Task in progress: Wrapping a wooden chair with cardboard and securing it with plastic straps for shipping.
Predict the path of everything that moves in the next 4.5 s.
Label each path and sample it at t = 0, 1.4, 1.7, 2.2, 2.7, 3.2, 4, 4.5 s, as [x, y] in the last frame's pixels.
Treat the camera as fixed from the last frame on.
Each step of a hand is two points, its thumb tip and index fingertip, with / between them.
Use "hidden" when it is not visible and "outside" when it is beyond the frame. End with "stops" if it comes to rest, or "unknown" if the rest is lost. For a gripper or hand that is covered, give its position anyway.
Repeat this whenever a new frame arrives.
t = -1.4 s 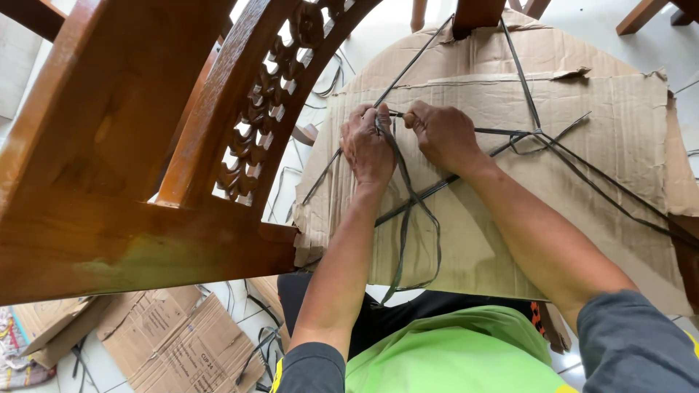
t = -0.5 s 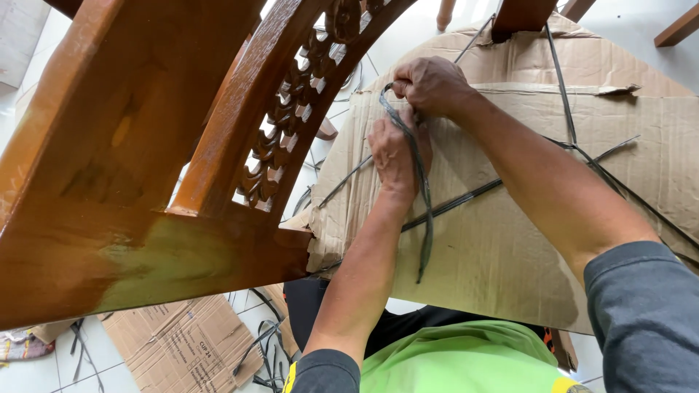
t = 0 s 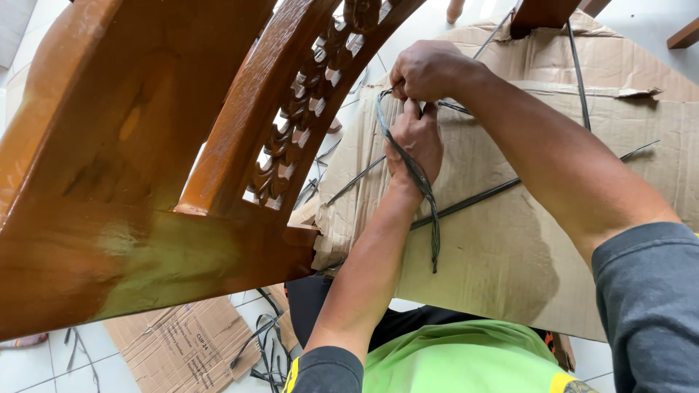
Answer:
black plastic strap: [386, 120] [411, 122] [411, 122] [412, 124] [462, 119] [538, 173] [562, 206] [532, 200]
left hand: [422, 116]/[428, 98] [440, 104]/[444, 108] [440, 104]/[445, 108] [437, 106]/[441, 109] [441, 105]/[442, 105] [449, 110]/[448, 112] [513, 190]/[508, 163] [508, 173]/[504, 175]
right hand: [413, 88]/[406, 102] [444, 127]/[440, 113] [445, 118]/[446, 110] [456, 122]/[453, 118] [478, 141]/[471, 139] [572, 185]/[557, 196] [586, 231]/[580, 222] [566, 251]/[548, 220]

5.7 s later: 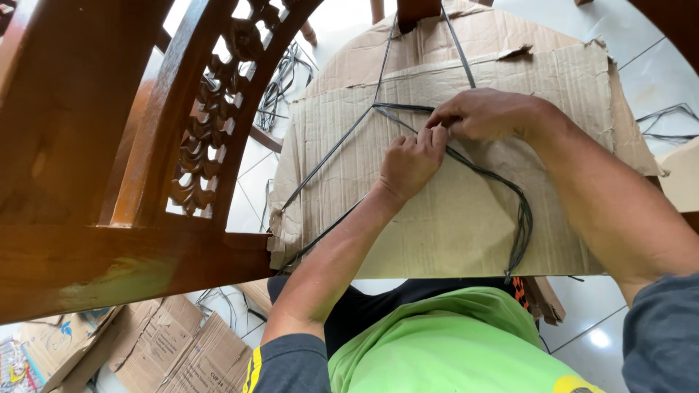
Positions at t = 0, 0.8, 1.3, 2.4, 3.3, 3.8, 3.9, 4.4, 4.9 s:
black plastic strap: [464, 162] [458, 159] [456, 162] [407, 97] [384, 91] [397, 107] [397, 109] [398, 114] [401, 101]
left hand: [437, 135]/[433, 139] [437, 135]/[433, 137] [439, 136]/[437, 137] [433, 130]/[435, 135] [386, 87]/[368, 81] [374, 88]/[382, 100] [374, 87]/[382, 104] [370, 80]/[384, 99] [377, 80]/[385, 90]
right hand: [449, 127]/[428, 127] [449, 137]/[427, 120] [447, 128]/[433, 89] [382, 48]/[375, 26] [354, 61]/[344, 55] [380, 39]/[371, 30] [400, 45]/[390, 41] [386, 90]/[368, 52] [415, 94]/[423, 99]

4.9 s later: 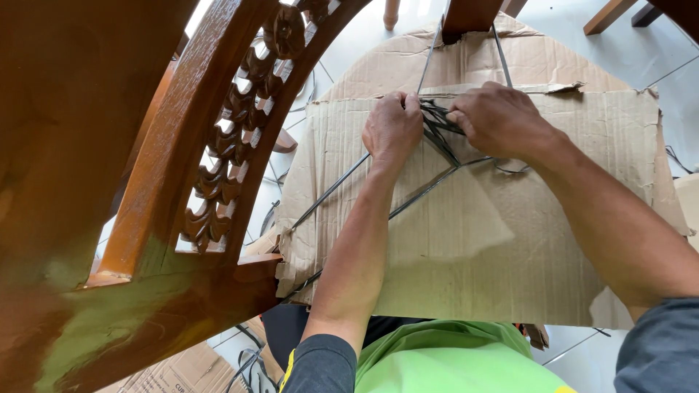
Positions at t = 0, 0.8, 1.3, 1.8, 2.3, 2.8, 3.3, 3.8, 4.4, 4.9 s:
black plastic strap: [435, 120] [455, 144] [450, 164] [463, 169] [468, 169] [457, 162] [476, 146] stops
left hand: [415, 95]/[418, 105] [417, 100]/[419, 106] [420, 113]/[414, 96] [462, 173]/[459, 131] [451, 166]/[464, 139] [479, 219]/[484, 170] [482, 305]/[477, 246] [479, 321]/[487, 261] [455, 308]/[465, 246] [444, 302]/[463, 244]
right hand: [454, 116]/[459, 122] [485, 182]/[484, 177] [483, 208]/[475, 197] [493, 205]/[487, 191] [505, 212]/[502, 199] [504, 221]/[498, 209] [527, 275]/[538, 246] [526, 287]/[523, 272] [522, 298]/[523, 281] [609, 354]/[601, 347]

